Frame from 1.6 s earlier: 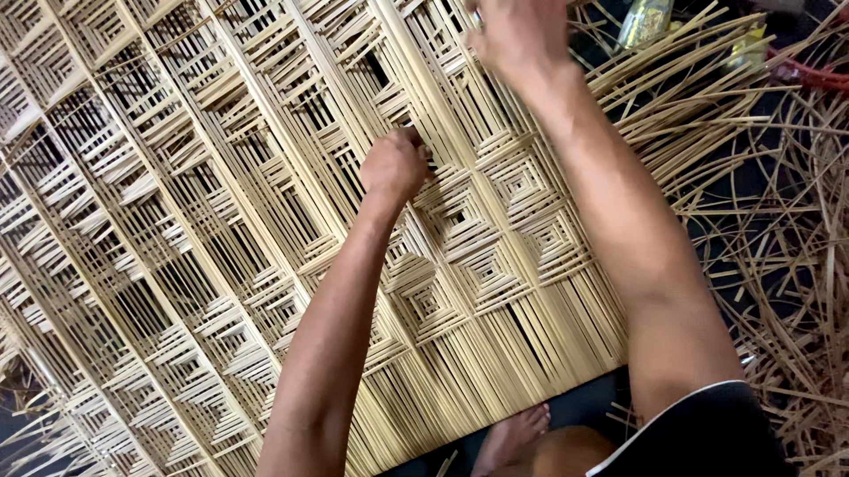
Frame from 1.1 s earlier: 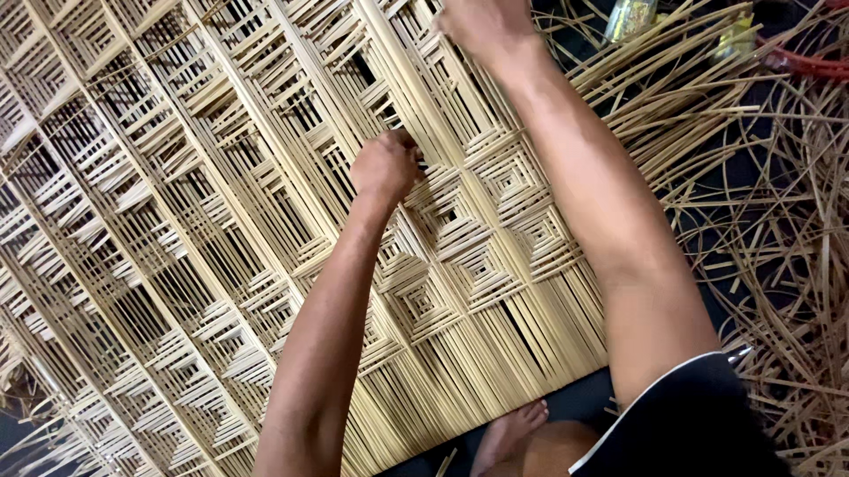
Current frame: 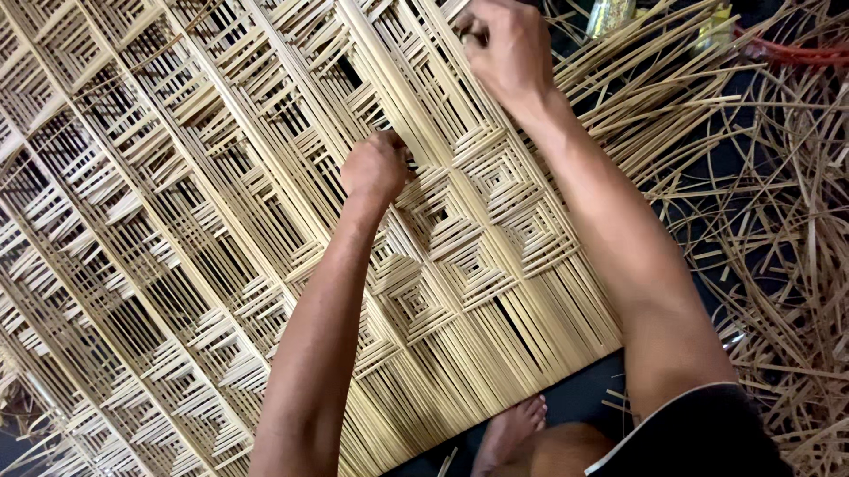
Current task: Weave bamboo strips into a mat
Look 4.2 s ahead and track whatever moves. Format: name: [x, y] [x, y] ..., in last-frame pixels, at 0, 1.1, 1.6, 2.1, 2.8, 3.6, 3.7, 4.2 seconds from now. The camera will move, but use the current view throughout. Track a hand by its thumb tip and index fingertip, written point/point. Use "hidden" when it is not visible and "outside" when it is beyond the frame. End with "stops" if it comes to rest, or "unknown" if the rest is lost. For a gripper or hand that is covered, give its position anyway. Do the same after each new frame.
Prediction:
left hand: [407, 148]/[400, 151] [410, 152]/[398, 156] [360, 192]/[345, 174] [339, 262]/[298, 233] [332, 271]/[288, 244] [348, 259]/[320, 231] [347, 259]/[319, 231] [355, 263]/[316, 231]
right hand: [475, 32]/[467, 22] [507, 63]/[498, 49] [504, 94]/[504, 89] [506, 89]/[508, 89] [514, 85]/[508, 79] [510, 91]/[502, 81] [512, 91]/[504, 81] [388, 123]/[386, 119]

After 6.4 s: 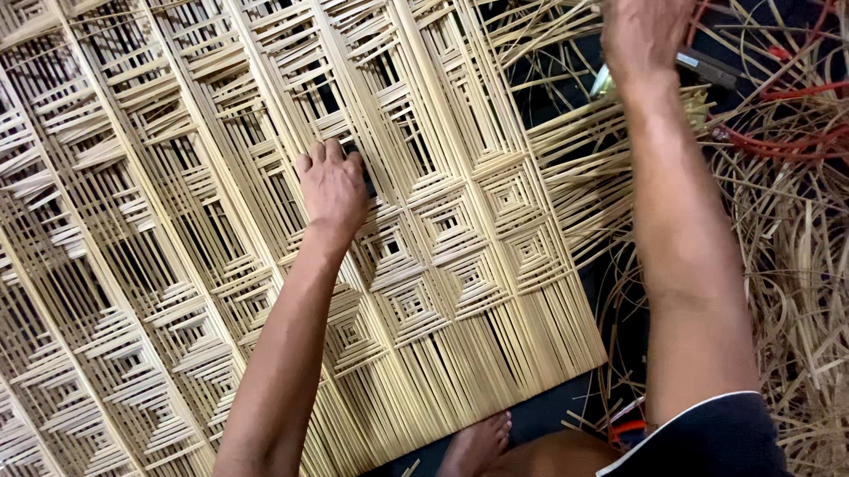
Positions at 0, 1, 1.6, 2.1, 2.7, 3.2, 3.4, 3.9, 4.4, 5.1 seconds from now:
thin pale bamboo strip: hidden [517, 68] [600, 63] [564, 88] [523, 107] hidden hidden hidden hidden hidden
left hand: [351, 176]/[357, 175] [352, 181]/[356, 171] [354, 177]/[364, 177] [358, 183]/[362, 179] [358, 189]/[359, 188] [191, 261]/[182, 212] [75, 374]/[59, 321] [10, 329]/[6, 309] outside outside
right hand: [596, 9]/outside [512, 57]/[515, 66] outside/[713, 18] [692, 45]/[706, 38] [526, 111]/[528, 106] [524, 128]/[524, 122] [505, 108]/[505, 102] [248, 242]/[234, 234] [192, 240]/[191, 230] [157, 265]/[178, 269]

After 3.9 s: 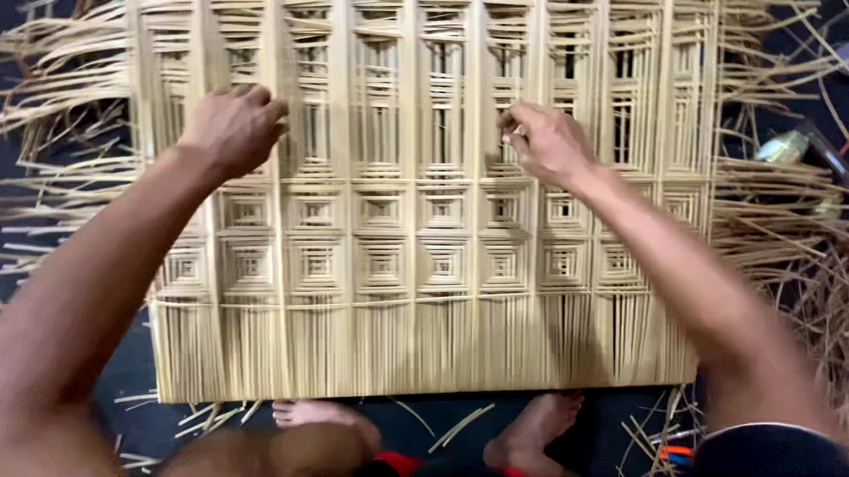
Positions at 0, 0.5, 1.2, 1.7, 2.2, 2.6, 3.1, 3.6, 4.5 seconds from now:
left hand: [286, 129]/[283, 112] [191, 75]/[182, 73] [247, 97]/[259, 79] [100, 83]/[98, 88] [118, 113]/[105, 124] [123, 117]/[113, 121] [115, 114]/[102, 117] [89, 112]/[84, 117] [90, 92]/[98, 49]
right hand: [510, 144]/[498, 133] [431, 127]/[430, 119] [410, 132]/[420, 144] [305, 116]/[306, 112] [296, 130]/[308, 112] [301, 131]/[303, 104] [299, 124]/[300, 123] [308, 129]/[300, 119] [322, 134]/[302, 119]

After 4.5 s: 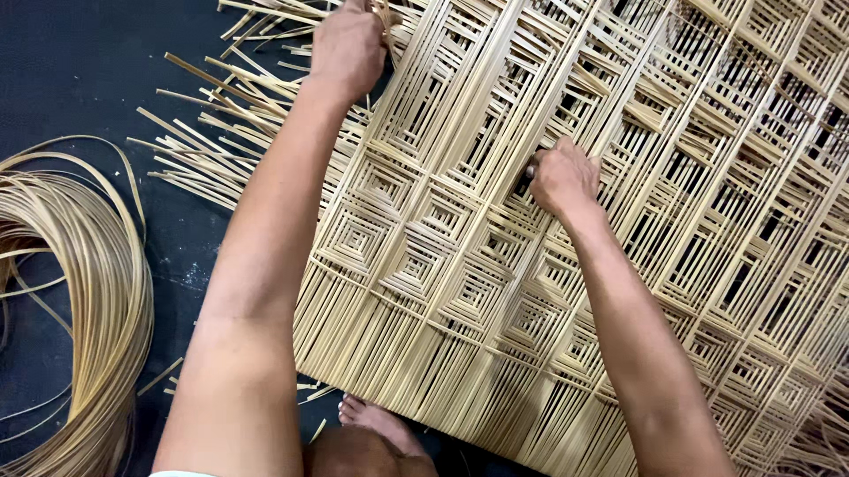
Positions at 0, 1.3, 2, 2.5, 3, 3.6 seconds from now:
thin tan bamboo strip: [387, 33] [380, 40] [364, 45] [382, 37] [352, 46] [353, 36]
left hand: [369, 38]/[401, 4] [372, 45]/[385, 51] [389, 82]/[381, 83] [387, 58]/[384, 53] [359, 81]/[357, 78] [383, 34]/[365, 43]
right hand: [555, 189]/[533, 160] [554, 179]/[535, 160] [549, 183]/[537, 156] [545, 177]/[534, 169] [534, 167]/[529, 178] [520, 152]/[515, 160]

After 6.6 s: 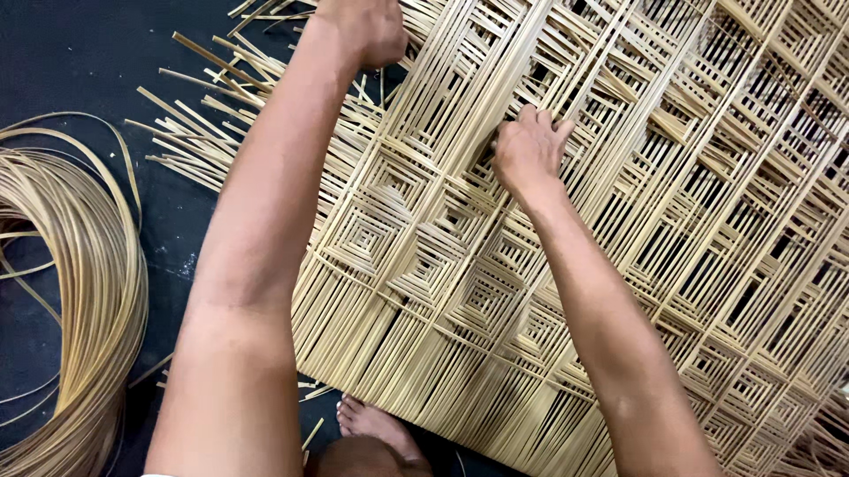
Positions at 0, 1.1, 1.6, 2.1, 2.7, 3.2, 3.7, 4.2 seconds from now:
left hand: [390, 29]/[375, 38] [391, 67]/[380, 79] outside [392, 60]/[396, 47] [376, 76]/[358, 82] [381, 81]/[364, 88] [373, 49]/[365, 52] [384, 70]/[380, 75]
right hand: [516, 151]/[503, 163] [507, 154]/[494, 148] [500, 161]/[495, 152] [573, 149]/[569, 136] [518, 222]/[543, 194] [535, 203]/[568, 172] [544, 185]/[563, 154] [540, 203]/[545, 185]

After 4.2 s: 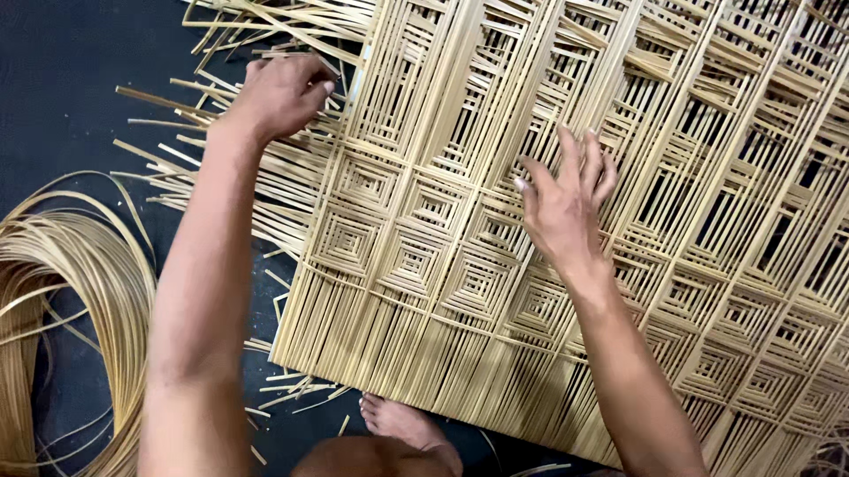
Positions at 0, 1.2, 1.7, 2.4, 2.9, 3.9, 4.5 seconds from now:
left hand: [328, 79]/[329, 83] [337, 89]/[317, 103] [335, 92]/[325, 105] [342, 57]/[319, 91] [342, 25]/[324, 56] [350, 24]/[348, 17] [332, 38]/[349, 35]
right hand: [514, 180]/[515, 161] [425, 188]/[460, 134] [419, 193]/[454, 139] [428, 166]/[455, 134] [439, 130]/[465, 107] [433, 141]/[469, 102] [437, 139]/[469, 95]

